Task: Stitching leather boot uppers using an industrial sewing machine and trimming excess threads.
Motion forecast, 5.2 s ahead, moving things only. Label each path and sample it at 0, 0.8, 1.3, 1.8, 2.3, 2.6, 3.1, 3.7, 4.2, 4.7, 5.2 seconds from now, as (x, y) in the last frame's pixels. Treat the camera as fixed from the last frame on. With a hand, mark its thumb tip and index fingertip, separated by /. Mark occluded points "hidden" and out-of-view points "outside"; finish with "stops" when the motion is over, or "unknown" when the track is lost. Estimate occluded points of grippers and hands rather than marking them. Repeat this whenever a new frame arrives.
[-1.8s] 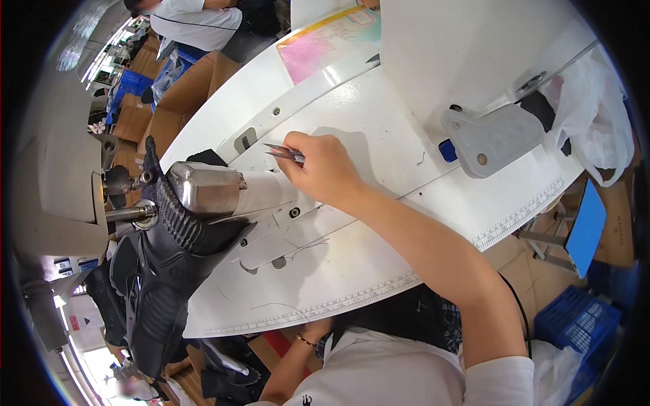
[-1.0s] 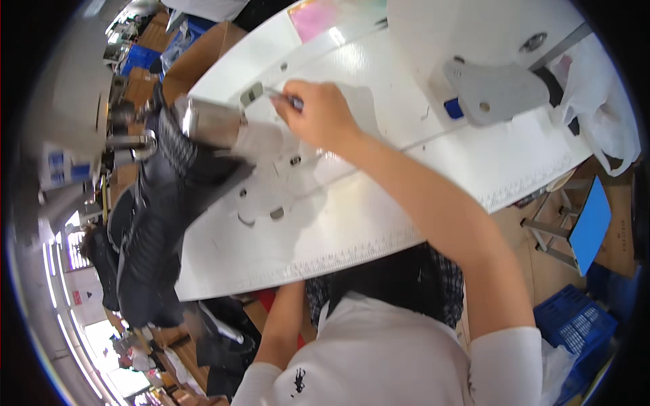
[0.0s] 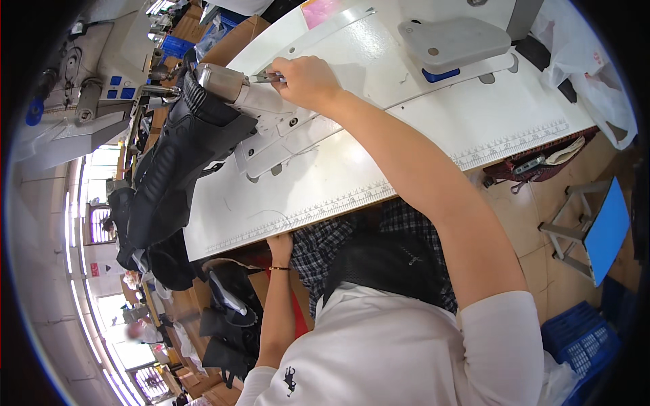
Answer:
black leather boot upper: (178, 157) (178, 157) (178, 157) (178, 157) (178, 157) (178, 157) (171, 172) (176, 175) (176, 168) (168, 159) (174, 163)
metal thread snips: (270, 78) (283, 73) (298, 69) (307, 72) (292, 63) (286, 97) (241, 109) (245, 107) (248, 111) (235, 121) (246, 106)
left hand: (284, 222)/(285, 220) (288, 229)/(281, 222) (289, 227)/(288, 225) (309, 269)/(304, 246) (242, 237)/(188, 206) (228, 236)/(189, 214) (209, 167)/(198, 136) (207, 160)/(205, 130) (210, 155)/(202, 131) (206, 153)/(197, 131) (224, 157)/(213, 134)
right hand: (277, 80)/(277, 75) (285, 77)/(291, 75) (292, 72)/(298, 71) (298, 72)/(308, 72) (267, 67)/(274, 83) (263, 95)/(267, 109) (217, 123)/(227, 133) (229, 122)/(231, 128) (227, 128)/(227, 128) (215, 124)/(223, 134) (224, 131)/(227, 126)

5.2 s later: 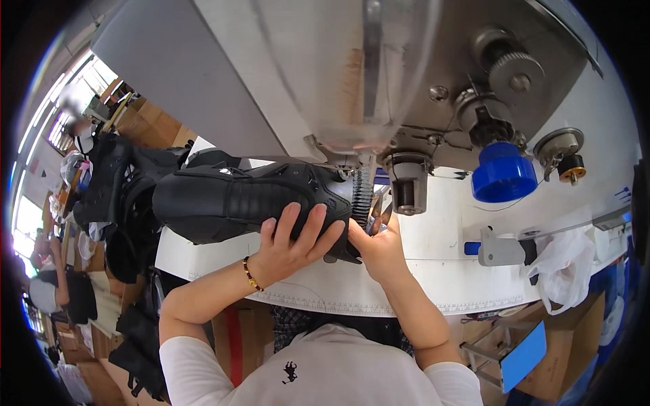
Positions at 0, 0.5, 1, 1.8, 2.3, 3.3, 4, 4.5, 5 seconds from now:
black leather boot upper: (259, 201) (262, 207) (264, 204) (259, 200) (257, 202) (249, 198) (258, 198) (258, 219) (260, 218)
metal thread snips: (379, 218) (375, 236) (383, 226) (364, 198) (359, 200) (356, 195) (368, 230) (377, 232) (386, 230)
left hand: (319, 235)/(343, 223) (321, 235)/(337, 214) (325, 225)/(341, 207) (315, 222)/(331, 205) (317, 236)/(330, 214) (315, 234)/(332, 201) (318, 242)/(335, 203) (326, 263)/(333, 207) (330, 242)/(336, 206)
right hand: (345, 222)/(345, 216) (350, 240)/(351, 240) (356, 230)/(351, 223) (373, 211)/(379, 193) (376, 214)/(381, 197) (372, 199)/(388, 194) (351, 226)/(353, 222) (343, 230)/(343, 223) (359, 222)/(357, 229)

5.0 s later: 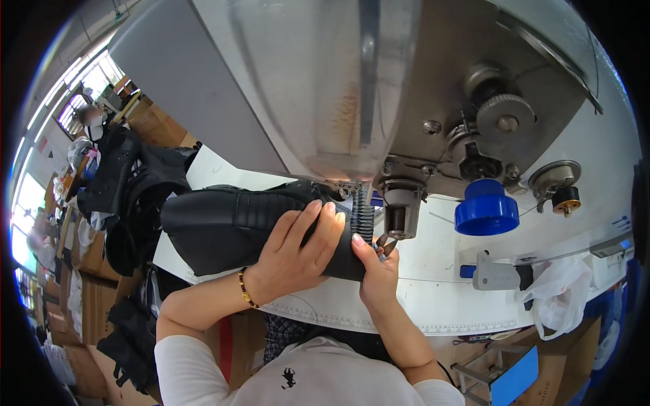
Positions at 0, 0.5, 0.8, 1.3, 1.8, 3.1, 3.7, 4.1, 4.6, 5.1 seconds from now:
metal thread snips: (383, 249) (383, 249) (380, 243) hidden hidden (387, 251) (396, 247) (392, 243) (385, 255) (377, 255)
left hand: (328, 256)/(337, 222) (325, 246)/(334, 219) (324, 258)/(336, 212) (327, 256)/(340, 221) (326, 243)/(337, 226) (330, 251)/(342, 229) (336, 254)/(345, 228) (331, 256)/(346, 220) (325, 270)/(342, 218) (307, 262)/(340, 240)
right hand: (357, 239)/(355, 246) (355, 238)/(352, 248) (353, 232)/(349, 240) (391, 230)/(389, 225) (383, 226)/(386, 222) (359, 245)/(360, 258) (368, 236)/(372, 250) (363, 231)/(366, 242) (381, 229)/(370, 232) (351, 250)/(352, 250)

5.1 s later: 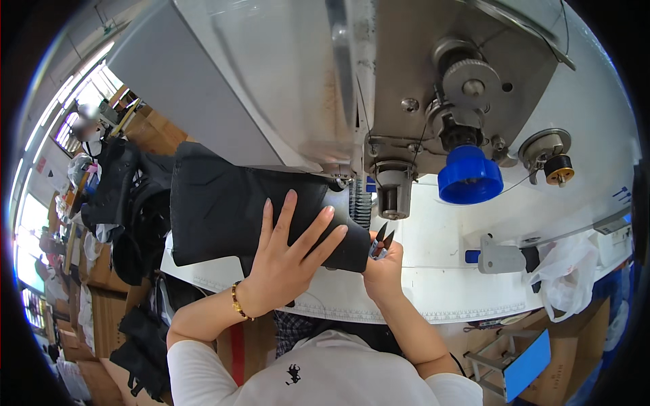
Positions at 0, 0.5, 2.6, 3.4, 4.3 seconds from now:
black leather boot upper: (262, 213) (265, 217) (268, 211) (267, 217) (260, 199)
metal thread snips: (380, 244) (382, 246) (385, 252) (397, 247) (391, 233)
left hand: (311, 255)/(341, 231) (319, 258)/(345, 234) (312, 256)/(353, 236) (334, 258)/(354, 235) (308, 233)/(349, 216)
right hand: (354, 240)/(355, 241) (356, 252)/(350, 242) (356, 258)/(350, 234) (373, 241)/(367, 236) (366, 218)/(359, 221)

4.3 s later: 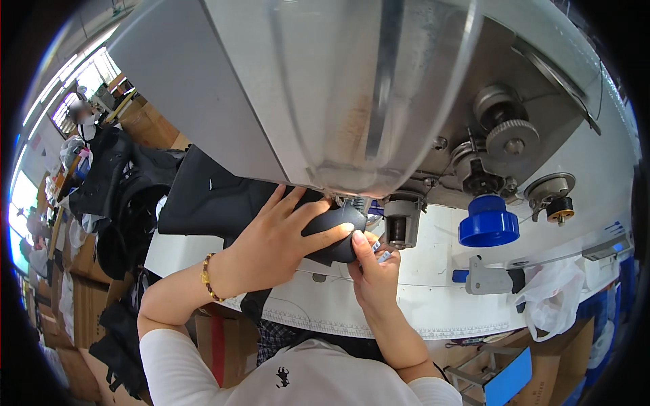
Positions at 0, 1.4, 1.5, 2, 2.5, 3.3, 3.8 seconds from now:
black leather boot upper: (254, 208) (278, 190) (278, 192) (277, 193) stops
metal thread snips: (383, 252) (568, 292) hidden hidden hidden hidden (506, 279)
left hand: (300, 246)/(343, 233) (321, 229)/(340, 212) (322, 225)/(340, 211) (329, 218)/(336, 215) (330, 215)/(335, 216) (331, 217)/(338, 216) (332, 222)/(335, 215)
right hand: (360, 236)/(352, 237) (576, 277)/(590, 278) (612, 272)/(613, 268) unknown

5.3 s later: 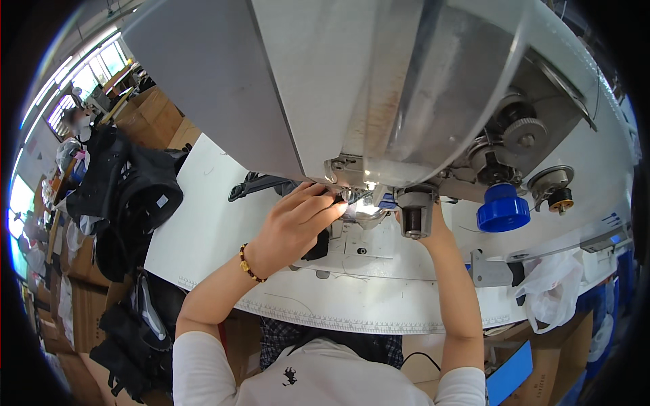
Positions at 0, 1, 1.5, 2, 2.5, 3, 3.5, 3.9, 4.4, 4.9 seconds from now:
black leather boot upper: (289, 191) (265, 208) (264, 204) (261, 222) (259, 218) (261, 213) (263, 209) (278, 227) (279, 251) (295, 270)
metal thread snips: hidden hidden hidden (354, 271) (355, 270) (354, 258) (358, 246) (369, 238) (384, 238) (412, 223)
left hand: (321, 219)/(341, 208) (340, 231)/(343, 219) (291, 236)/(321, 212) (283, 277)/(338, 238) (280, 264)/(330, 240) (287, 249)/(337, 222) (287, 237)/(334, 213) (286, 235)/(325, 202) (298, 230)/(287, 176) (270, 255)/(255, 202)
right hand: (388, 217)/(392, 199) (376, 206)/(374, 190) (313, 249)/(317, 242) (330, 262)/(322, 253) (328, 263)/(324, 249) (327, 250)/(326, 237) (328, 240)/(325, 225) (339, 233)/(333, 221) (365, 224)/(361, 240) (379, 223)/(391, 229)

